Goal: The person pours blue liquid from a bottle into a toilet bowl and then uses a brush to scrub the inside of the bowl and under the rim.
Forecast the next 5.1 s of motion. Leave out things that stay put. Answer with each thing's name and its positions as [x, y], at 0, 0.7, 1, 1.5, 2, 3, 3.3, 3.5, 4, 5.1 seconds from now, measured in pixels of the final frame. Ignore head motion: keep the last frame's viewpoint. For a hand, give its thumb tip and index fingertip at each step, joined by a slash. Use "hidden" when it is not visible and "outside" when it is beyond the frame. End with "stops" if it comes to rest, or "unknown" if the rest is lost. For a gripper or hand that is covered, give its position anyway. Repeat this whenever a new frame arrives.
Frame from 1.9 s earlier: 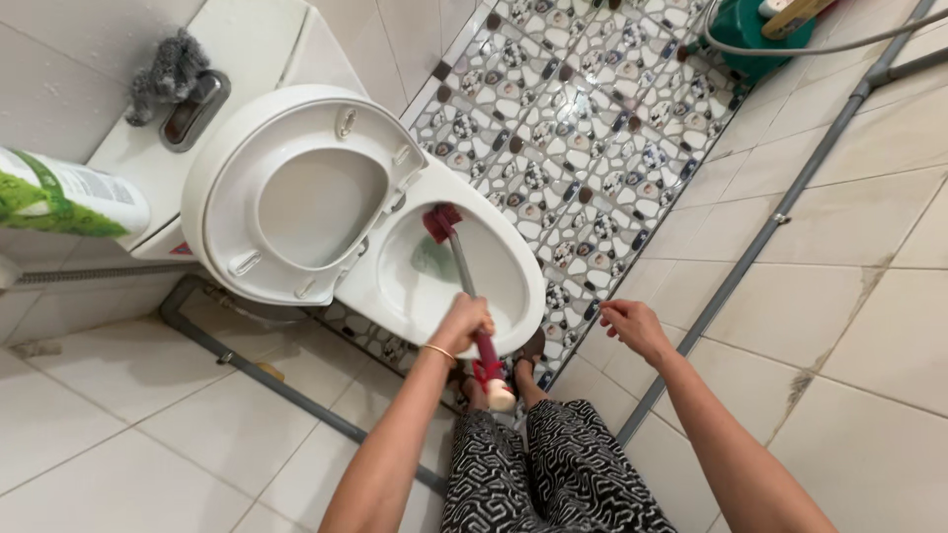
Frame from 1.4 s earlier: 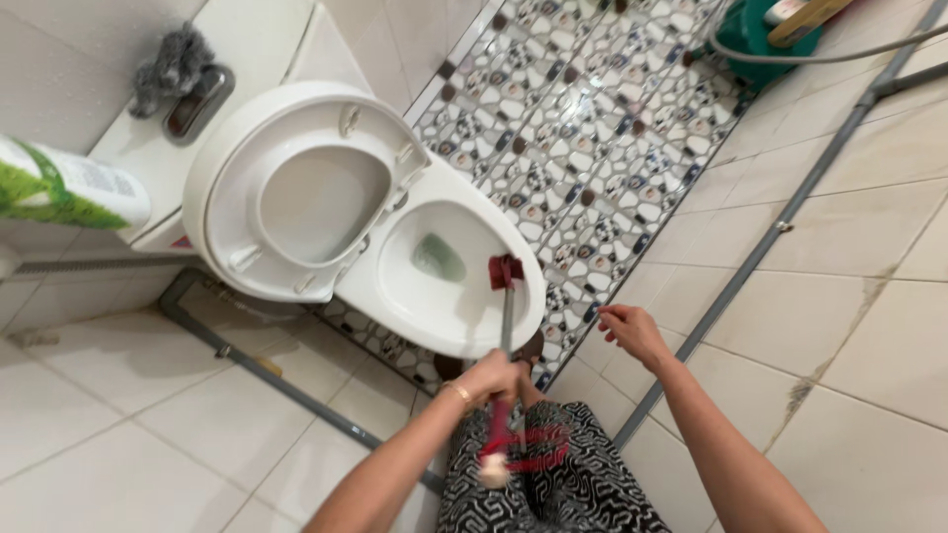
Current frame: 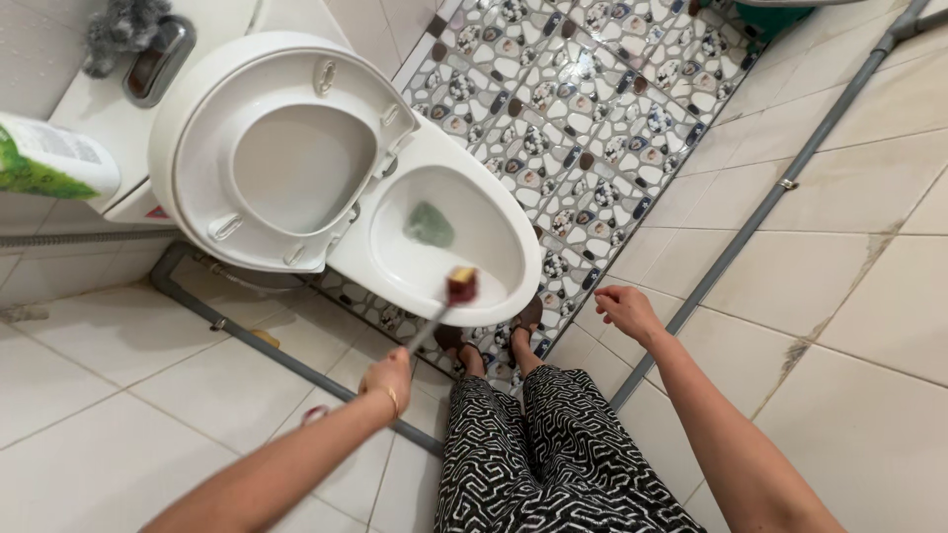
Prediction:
red toilet brush with long grey shaft: [418, 341] [469, 285] [464, 281] [386, 325] [408, 287] [387, 276] [406, 251] [397, 291] [413, 314] [403, 227]
left hand: [400, 367]/[398, 362] [439, 289]/[425, 287] [202, 120]/[121, 72] [139, 86]/[102, 77] [142, 84]/[111, 79] [149, 77]/[115, 70] [155, 85]/[122, 79] [153, 81]/[118, 74] [145, 79]/[109, 74] [141, 89]/[106, 85]
right hand: [601, 298]/[597, 298] [480, 303]/[485, 316] [477, 304]/[481, 308] [393, 322]/[394, 329] [419, 300]/[419, 314] [395, 285]/[401, 291] [405, 271]/[400, 271] [397, 307]/[405, 320] [422, 339]/[438, 350] [409, 228]/[406, 234]

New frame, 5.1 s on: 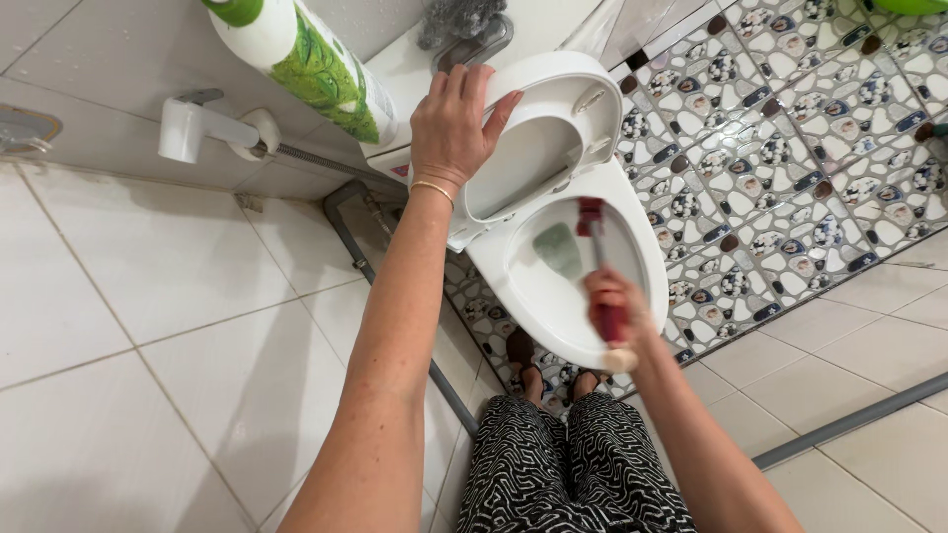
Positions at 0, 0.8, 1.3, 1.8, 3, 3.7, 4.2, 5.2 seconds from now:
red toilet brush with long grey shaft: [600, 264] [594, 321] [586, 288] [610, 277] [593, 295] [586, 319] [615, 285] [610, 309]
right hand: [605, 267]/[601, 271] [601, 357]/[605, 358] [585, 299]/[580, 310] [617, 290]/[621, 302] [608, 309]/[601, 318] [594, 335]/[599, 342] [620, 295]/[621, 306] [613, 326]/[626, 340]

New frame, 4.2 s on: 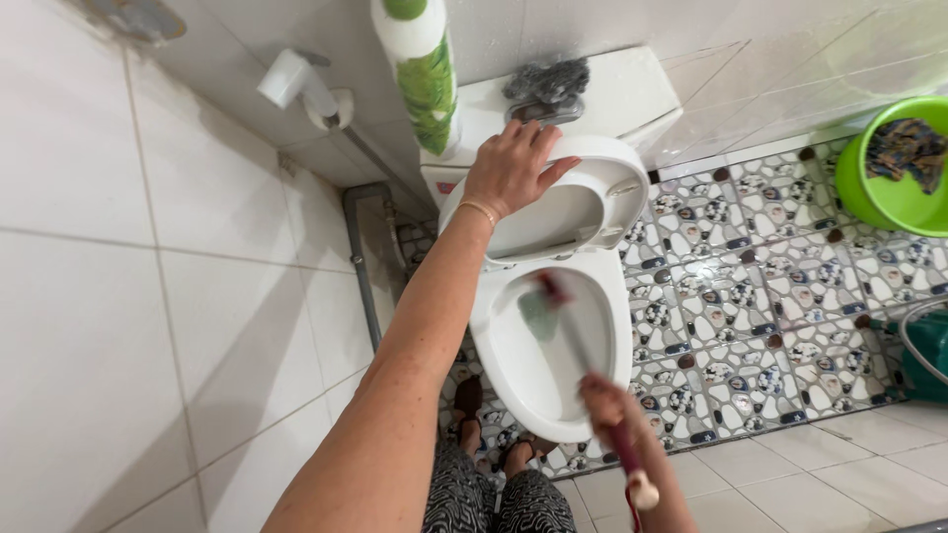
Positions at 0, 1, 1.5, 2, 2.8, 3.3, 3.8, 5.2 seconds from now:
red toilet brush with long grey shaft: [584, 364] [564, 388] [536, 414] [558, 456] [575, 388] [551, 384] [555, 372] [566, 346]
left hand: [575, 159]/[550, 140] [579, 172]/[557, 149] [578, 170]/[556, 149] [586, 171]/[566, 146] stops
right hand: [584, 375]/[582, 385] [560, 404]/[567, 423] [539, 452]/[545, 465] [550, 491]/[556, 489] [584, 433]/[589, 409] [555, 408]/[556, 393] [563, 396]/[557, 389] [573, 354]/[561, 352]

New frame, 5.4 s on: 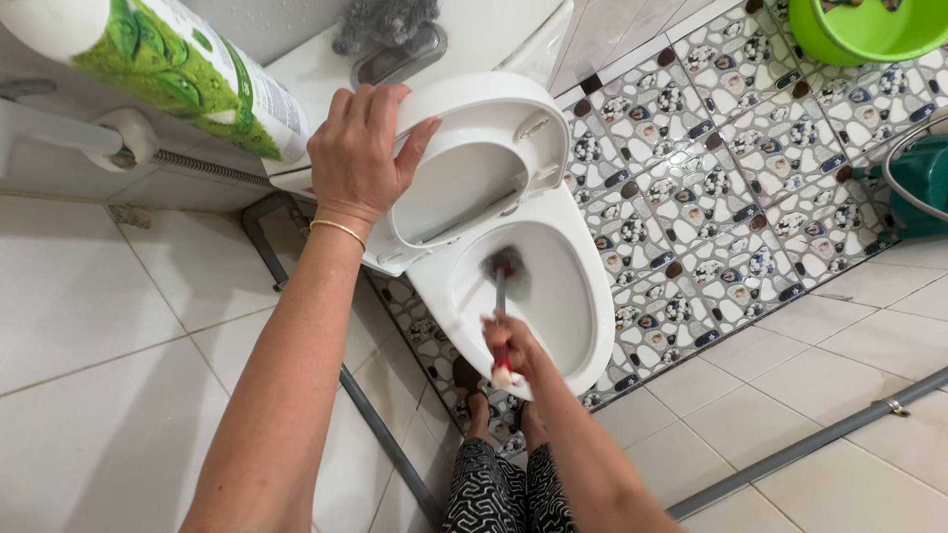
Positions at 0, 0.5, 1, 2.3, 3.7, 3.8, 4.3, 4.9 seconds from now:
red toilet brush with long grey shaft: [501, 308] [515, 307] [543, 313] [605, 351] [552, 330] [568, 358] [570, 358] [566, 329]
left hand: [437, 116]/[402, 97] [435, 114]/[396, 97] [437, 110]/[394, 93] [441, 101]/[397, 90] [440, 214]/[394, 185] [495, 292]/[473, 273] [593, 380]/[605, 395] [589, 342]/[600, 358]
right hand: [488, 322]/[478, 330] [522, 311]/[517, 322] [554, 342]/[559, 356] [631, 390]/[629, 379] [570, 352]/[564, 364] [580, 370]/[578, 374] [599, 408]/[587, 387] [595, 372]/[586, 348]

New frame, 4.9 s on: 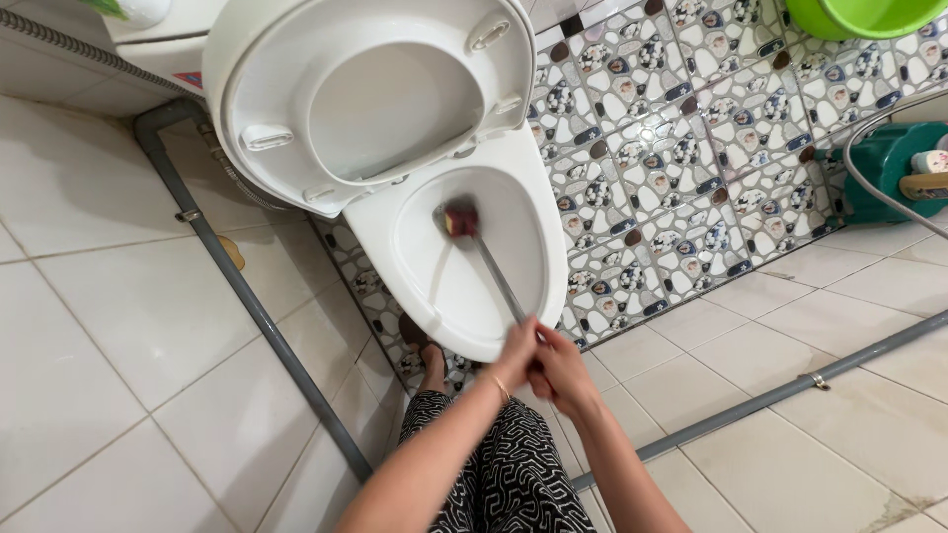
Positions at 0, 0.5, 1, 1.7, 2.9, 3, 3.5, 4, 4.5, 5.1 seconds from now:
red toilet brush with long grey shaft: [510, 299] [542, 289] [536, 278] [539, 265] [511, 249] [518, 250] [517, 248] [518, 299] [472, 328] [466, 321]
left hand: [533, 316]/[543, 333] [583, 320]/[594, 339] [573, 299]/[584, 313] [581, 286]/[590, 296] [549, 258]/[554, 268] [565, 269]/[573, 279] [560, 261]/[570, 271] [479, 300]/[481, 300] [399, 316]/[410, 313] [335, 256]/[348, 247]
right hand: [533, 349]/[527, 322] [584, 351]/[572, 328] [577, 329]/[564, 309] [583, 310]/[572, 297] [550, 278]/[546, 268] [564, 288]/[558, 281] [559, 280]/[558, 274] [553, 357]/[552, 324] [489, 376]/[491, 349] [470, 353]/[470, 365]

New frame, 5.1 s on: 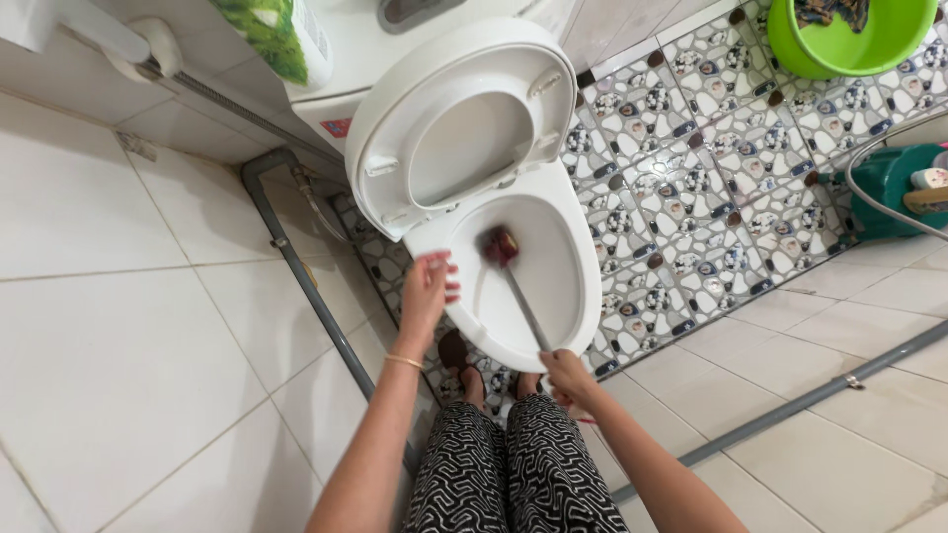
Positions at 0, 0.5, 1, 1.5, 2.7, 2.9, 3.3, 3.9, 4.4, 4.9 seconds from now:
red toilet brush with long grey shaft: [533, 323] [514, 312] [508, 290] [512, 295] [519, 362] [575, 400] [579, 397] [564, 384] [635, 411] [640, 438]
left hand: [445, 259]/[449, 254] [470, 335]/[480, 342] [529, 337]/[531, 358] [542, 349]/[538, 359] [409, 355]/[417, 353] [402, 350]/[411, 347] [402, 348]/[410, 346] [405, 347]/[414, 345] [409, 336]/[418, 335] [420, 338]/[428, 339]
right hand: [540, 350]/[538, 363] [516, 337]/[521, 355] [510, 308]/[507, 323] [508, 304]/[506, 319] [553, 427]/[562, 438] [601, 442]/[621, 456] [614, 441]/[627, 447] [629, 448]/[623, 431] [680, 445]/[663, 425] [690, 479]/[664, 458]

